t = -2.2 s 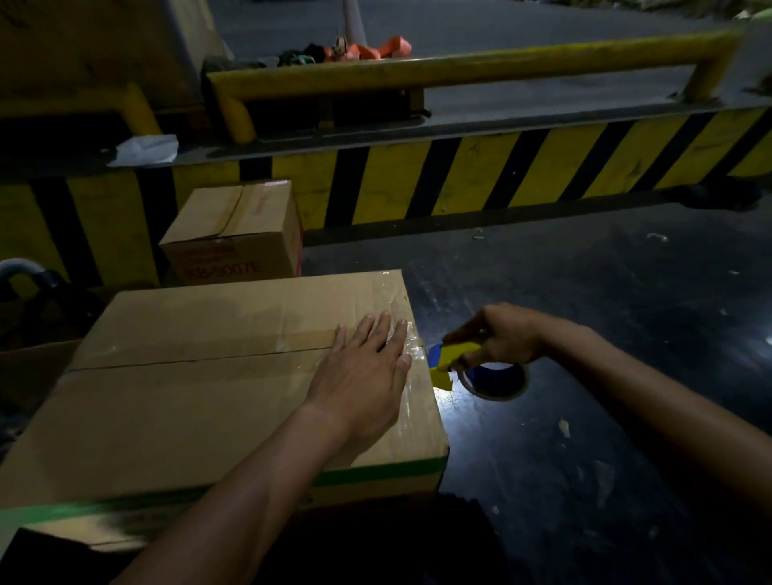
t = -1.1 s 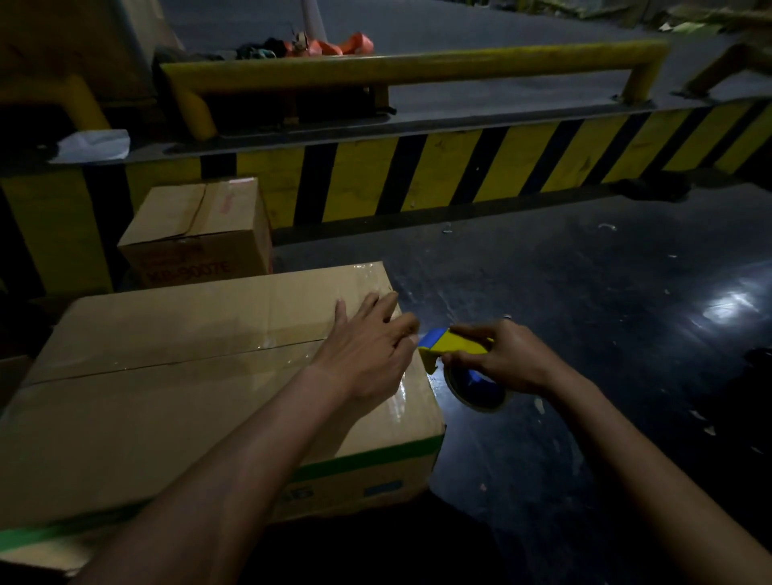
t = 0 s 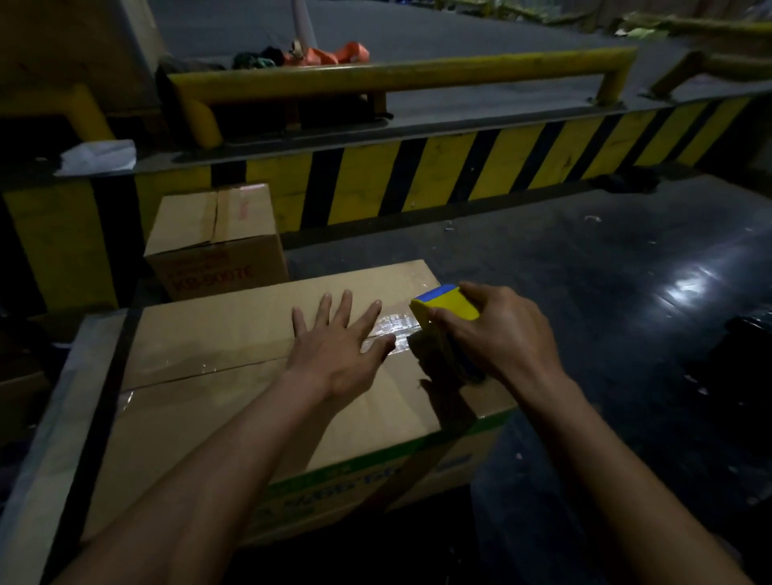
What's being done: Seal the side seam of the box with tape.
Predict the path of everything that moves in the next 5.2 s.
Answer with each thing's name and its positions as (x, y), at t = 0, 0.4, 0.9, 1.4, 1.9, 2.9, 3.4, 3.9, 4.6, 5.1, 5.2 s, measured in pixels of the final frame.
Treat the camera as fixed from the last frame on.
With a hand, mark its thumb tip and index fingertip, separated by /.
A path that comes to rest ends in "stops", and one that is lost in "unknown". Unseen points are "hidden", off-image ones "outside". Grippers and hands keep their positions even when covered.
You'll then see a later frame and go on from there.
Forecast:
yellow and blue tape dispenser: (449, 326) (444, 320) (424, 282) (405, 279) (421, 277) (422, 275) (423, 278) (421, 279) (419, 279) (437, 288) (435, 294)
left hand: (392, 332)/(379, 295) (398, 285)/(400, 312) (405, 246)/(414, 265) (397, 253)/(404, 257) (412, 242)/(415, 242) (413, 253)/(413, 252) (414, 255)/(415, 259) (410, 261)/(406, 259) (420, 262)/(417, 263) (417, 252)/(413, 265) (418, 253)/(409, 271)
right hand: (433, 301)/(461, 274) (429, 319)/(459, 274) (413, 289)/(454, 238) (390, 284)/(428, 240) (404, 268)/(442, 246) (402, 266)/(438, 247) (402, 267)/(438, 249) (400, 263)/(436, 251) (401, 266)/(433, 256) (414, 276)/(449, 262) (412, 284)/(446, 281)

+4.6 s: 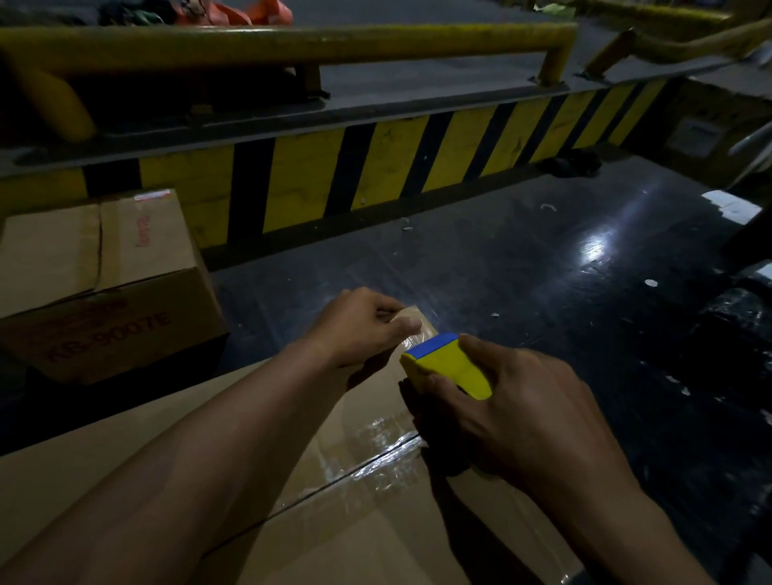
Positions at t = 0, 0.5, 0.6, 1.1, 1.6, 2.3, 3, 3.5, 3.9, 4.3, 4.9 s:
yellow and blue tape dispenser: (449, 379) (495, 411) (492, 420) (493, 427) (529, 449) (557, 494) (556, 505) (616, 580) outside outside outside
left hand: (420, 318)/(409, 311) (416, 306)/(404, 316) (417, 307)/(400, 325) (438, 349)/(425, 353) (438, 364)/(445, 341) (440, 367)/(452, 339) (460, 377)/(458, 354) (464, 393)/(459, 349) (513, 444)/(492, 387) (550, 473)/(508, 420) (564, 494)/(507, 429)
right hand: (425, 369)/(456, 329) (467, 411)/(491, 349) (465, 425)/(490, 377) (464, 420)/(485, 386) (503, 452)/(519, 401) (532, 502)/(544, 427) (525, 498)/(548, 439) (581, 583)/(588, 485) outside/(610, 511) outside/(629, 536) outside/(678, 575)

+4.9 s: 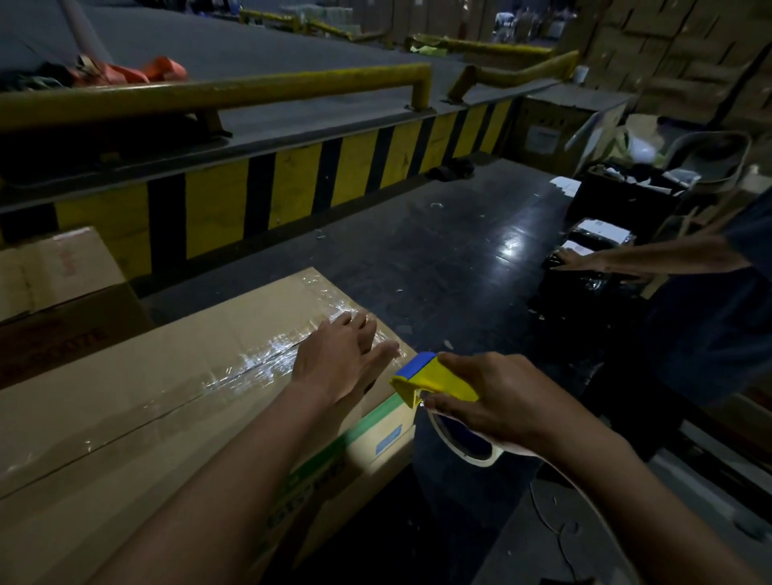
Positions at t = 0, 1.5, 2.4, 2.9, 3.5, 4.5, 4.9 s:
yellow and blue tape dispenser: (442, 396) (464, 426) (443, 441) (285, 408) (137, 424) (66, 433) outside
left hand: (395, 339)/(373, 326) (403, 348)/(377, 349) (394, 357)/(384, 339) (181, 412)/(183, 428) (58, 471)/(21, 442) outside outside
right hand: (422, 395)/(436, 345) (448, 428)/(462, 370) (412, 430)/(441, 425) (253, 410)/(269, 344) (102, 424)/(131, 355) (30, 450)/(41, 361) outside

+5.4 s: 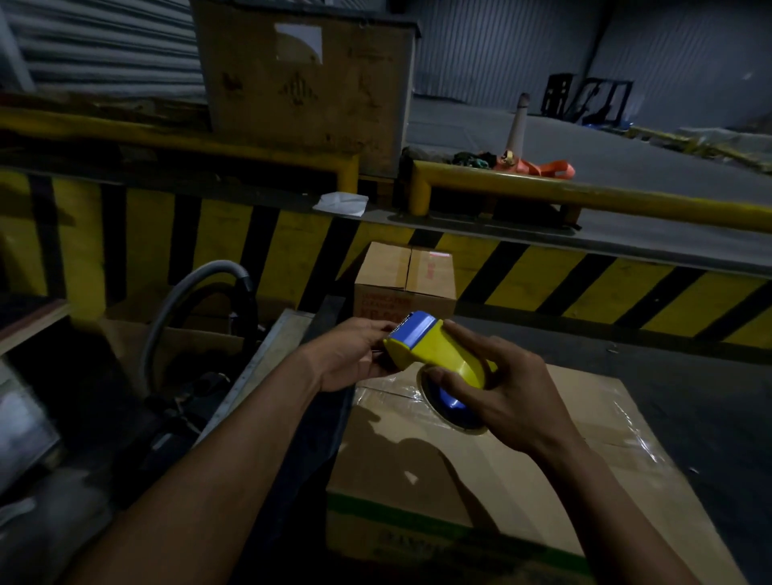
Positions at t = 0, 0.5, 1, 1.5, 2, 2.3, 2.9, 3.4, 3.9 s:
yellow and blue tape dispenser: (442, 362) (421, 380) (389, 371) (380, 357) (375, 349) stops
left hand: (402, 334)/(415, 334) (384, 350)/(401, 346) (371, 348)/(386, 343) (376, 316)/(379, 318) (393, 320)/(394, 321) (397, 323)/(399, 324) (393, 326)/(394, 329) (393, 331)/(393, 336) (397, 323)/(395, 328)
right hand: (441, 374)/(453, 315) (426, 395)/(436, 331) (387, 382)/(409, 332) (365, 353)/(405, 320) (359, 337)/(391, 332) (360, 330)/(400, 319) (357, 330)/(394, 324) (361, 331)/(389, 338) (363, 332)/(388, 345)

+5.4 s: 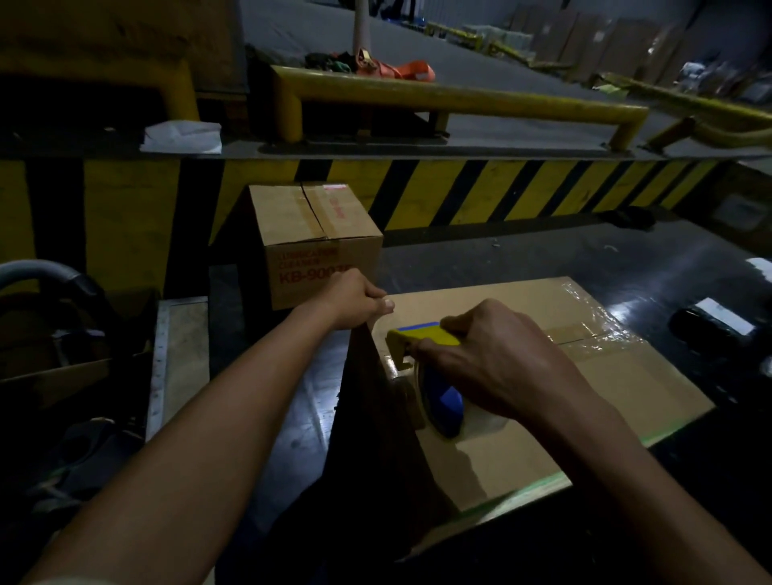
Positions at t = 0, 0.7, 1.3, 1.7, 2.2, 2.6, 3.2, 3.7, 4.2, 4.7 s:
yellow and blue tape dispenser: (432, 364) (421, 383) (422, 380) (430, 363) (422, 375) (425, 376) (450, 435) (484, 503) (507, 533) outside
left hand: (392, 303)/(385, 295) (388, 300)/(383, 295) (388, 300)/(384, 296) (389, 297)/(386, 296) (390, 299)/(387, 295) (405, 313)/(387, 305) (408, 316)/(384, 270) (423, 345)/(393, 305) (445, 387)/(410, 334) (460, 429)/(425, 359)
right hand: (412, 331)/(444, 328) (399, 360)/(435, 349) (396, 365)/(431, 351) (408, 342)/(439, 328) (402, 366)/(432, 353) (406, 362)/(437, 362) (431, 420)/(457, 394) (461, 480)/(484, 440) (488, 528)/(504, 459) outside/(530, 492)

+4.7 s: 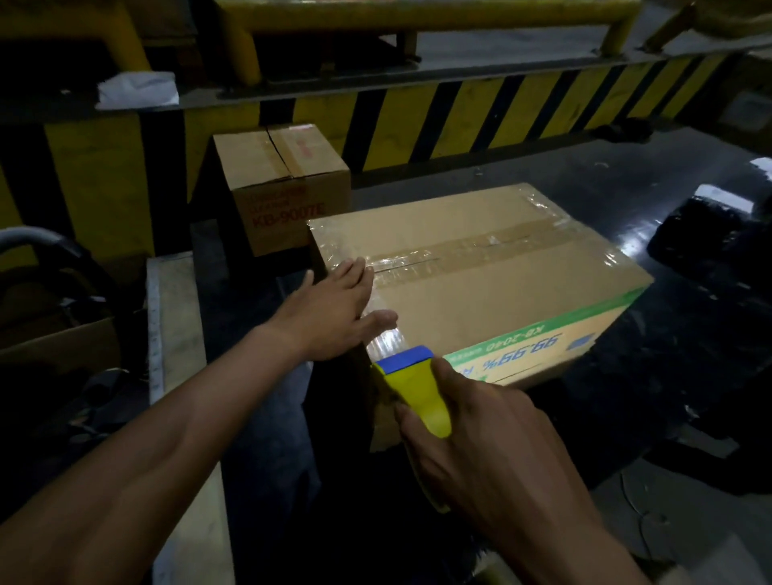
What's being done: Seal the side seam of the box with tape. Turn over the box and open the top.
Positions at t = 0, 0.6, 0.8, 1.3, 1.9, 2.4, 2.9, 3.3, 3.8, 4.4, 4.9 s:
large cardboard box with green stripe: (470, 289) (470, 289) (470, 289) (470, 289) (470, 289) (470, 289) (470, 289) (470, 289) (476, 288) (465, 232) (478, 232)
yellow and blue tape dispenser: (416, 398) (430, 432) (433, 467) (523, 410) (686, 344) (606, 341) (614, 340) (614, 346) stops
left hand: (396, 315)/(370, 264) (418, 346)/(386, 289) (413, 339)/(382, 282) (441, 319)/(409, 300) (628, 266)/(592, 256) (642, 269)/(590, 235) (645, 267)/(586, 235) (613, 244)/(574, 229) (392, 277)/(326, 286) (374, 224)/(324, 226) (416, 262)/(343, 216)
right hand: (397, 396)/(430, 339) (409, 424)/(443, 382) (404, 436)/(448, 432) (503, 396)/(514, 356) (669, 326)/(691, 347) (612, 341)/(617, 335) (616, 361)/(617, 332) (621, 295)/(616, 286) (573, 240)/(571, 226) (573, 196)/(567, 170) (574, 184)/(569, 160)

